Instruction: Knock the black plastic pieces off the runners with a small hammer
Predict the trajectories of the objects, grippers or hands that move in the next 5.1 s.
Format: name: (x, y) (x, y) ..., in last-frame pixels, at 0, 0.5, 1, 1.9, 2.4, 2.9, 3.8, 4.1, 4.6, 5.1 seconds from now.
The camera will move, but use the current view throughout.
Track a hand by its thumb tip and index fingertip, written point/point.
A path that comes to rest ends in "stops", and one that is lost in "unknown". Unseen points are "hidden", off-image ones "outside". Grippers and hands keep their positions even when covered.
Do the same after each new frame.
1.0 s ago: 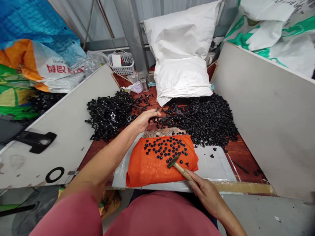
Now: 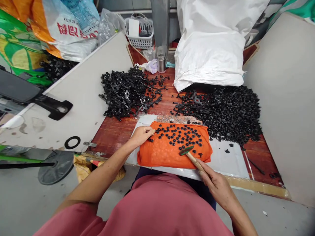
small wooden-handled hammer: (196, 163) (197, 163) (179, 142) (173, 137) (172, 137) (186, 152) (185, 154) (181, 146) (172, 146) (173, 145)
black plastic runner: (150, 134) (150, 135) (151, 135) (148, 136) (147, 130) (153, 139) (154, 140) (155, 141) (155, 141) (150, 139)
left hand: (155, 131)/(152, 137) (155, 131)/(153, 137) (154, 132)/(153, 137) (136, 127)/(136, 129) (150, 128)/(148, 133) (154, 136)/(151, 145) (156, 137)/(153, 145) (157, 138)/(155, 143) (156, 138)/(155, 143) (152, 142)/(150, 134)
right hand: (200, 171)/(196, 158) (200, 170)/(196, 159) (185, 149)/(180, 135) (176, 142)/(171, 131) (175, 142)/(170, 130) (193, 160)/(187, 146) (191, 162)/(185, 149) (186, 155)/(181, 140) (179, 152)/(173, 140) (178, 153)/(173, 140)

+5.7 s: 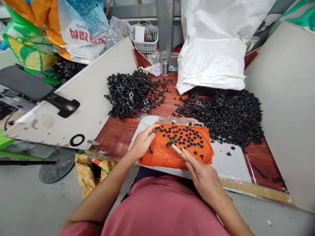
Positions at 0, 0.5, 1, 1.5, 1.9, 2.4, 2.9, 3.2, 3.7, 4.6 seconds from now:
small wooden-handled hammer: (183, 155) (188, 161) (188, 160) (184, 142) (180, 138) (178, 138) (176, 141) (176, 142) (192, 168) (199, 168)
black plastic runner: (152, 139) (156, 141) (159, 141) (160, 141) (160, 140) (159, 141) (159, 142) (158, 142) (160, 128) hidden
left hand: (154, 134)/(159, 126) (159, 132)/(159, 134) (161, 133)/(161, 135) (160, 137)/(161, 135) (160, 136)/(161, 134) (159, 137)/(159, 136) (159, 137)/(157, 136) (158, 137)/(157, 136) (160, 128)/(160, 127) (176, 125)/(174, 126)
right hand: (189, 163)/(183, 149) (194, 169)/(188, 154) (193, 169)/(188, 155) (189, 150)/(185, 136) (185, 147)/(180, 134) (182, 147)/(177, 133) (180, 149)/(175, 135) (181, 150)/(177, 137) (197, 175)/(191, 162) (202, 174)/(195, 162)

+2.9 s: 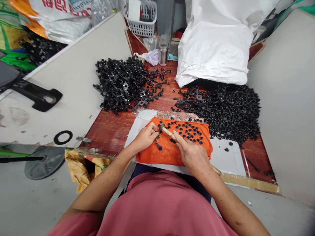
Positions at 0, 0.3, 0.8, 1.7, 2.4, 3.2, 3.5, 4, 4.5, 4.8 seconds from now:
small wooden-handled hammer: (175, 138) (175, 139) (191, 164) (197, 164) (200, 162) (200, 163) (200, 162) (202, 161) (199, 158) (201, 158)
black plastic runner: (157, 138) (156, 138) (158, 124) hidden hidden hidden hidden hidden hidden hidden
left hand: (157, 133)/(155, 132) (156, 133)/(155, 132) (158, 124)/(158, 122) (175, 120)/(173, 121) (171, 118)/(172, 119) (162, 119)/(161, 122) (179, 103)/(183, 102) (183, 102)/(187, 98) (172, 87)/(174, 85) (170, 93)/(171, 93)
right hand: (180, 145)/(174, 132) (181, 147)/(176, 133) (195, 172)/(189, 158) (200, 170)/(193, 157) (201, 169)/(195, 155) (202, 169)/(195, 154) (202, 169)/(195, 154) (204, 167)/(196, 151) (201, 167)/(195, 152) (203, 166)/(196, 151)

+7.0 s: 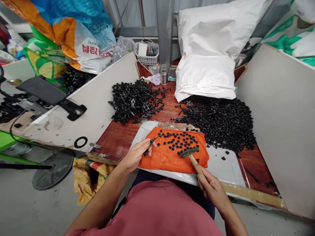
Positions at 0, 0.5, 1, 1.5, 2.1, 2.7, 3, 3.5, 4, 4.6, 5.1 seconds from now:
small wooden-handled hammer: (197, 167) (198, 168) (198, 168) (186, 160) (172, 150) (195, 160) (199, 168) (195, 169) (193, 168) (178, 150) (177, 150)
black plastic runner: (151, 144) (148, 147) (150, 147) (152, 148) (152, 148) (152, 147) (154, 146) (153, 144) (155, 145) (155, 145) (152, 150)
left hand: (152, 142)/(155, 147) (150, 144)/(149, 151) unknown

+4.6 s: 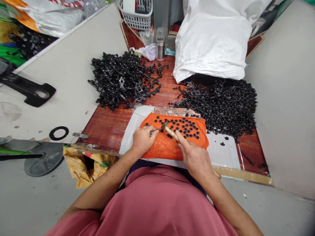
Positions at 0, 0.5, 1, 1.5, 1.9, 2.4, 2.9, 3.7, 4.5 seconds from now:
small wooden-handled hammer: (177, 138) (176, 138) (192, 140) (191, 147) (187, 148) (181, 136) (170, 122) (190, 153) (194, 153)
black plastic runner: (152, 132) (148, 139) (140, 122) (146, 118) (148, 119) (149, 119) (148, 119) (146, 99) hidden
left hand: (157, 131)/(156, 133) (147, 133)/(153, 134) (148, 124)/(146, 122) (154, 115)/(148, 113) (155, 117)/(149, 114) (156, 117)/(149, 115) (157, 116)/(150, 115) (145, 98)/(144, 93) (187, 96)/(190, 93)
right hand: (181, 145)/(176, 131) (180, 144)/(175, 131) (194, 149)/(190, 134) (194, 155)/(190, 142) (191, 154)/(186, 141) (185, 142)/(180, 130) (173, 131)/(170, 118) (194, 158)/(186, 144) (196, 159)/(190, 146)

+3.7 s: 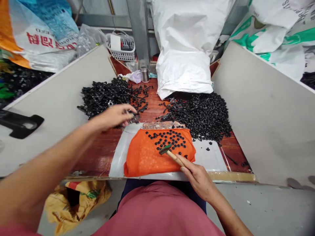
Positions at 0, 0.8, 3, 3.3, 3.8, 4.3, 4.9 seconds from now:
small wooden-handled hammer: (179, 162) (183, 161) hidden (183, 160) (183, 161) (183, 161) (161, 133)
black plastic runner: hidden hidden (136, 146) (131, 135) (139, 132) (141, 133) (142, 134)
left hand: (133, 116)/(131, 112) (171, 110)/(173, 107) (137, 149)/(139, 147) (134, 135)/(134, 136) (141, 132)/(143, 133) (143, 133)/(145, 134) (144, 134)/(145, 134)

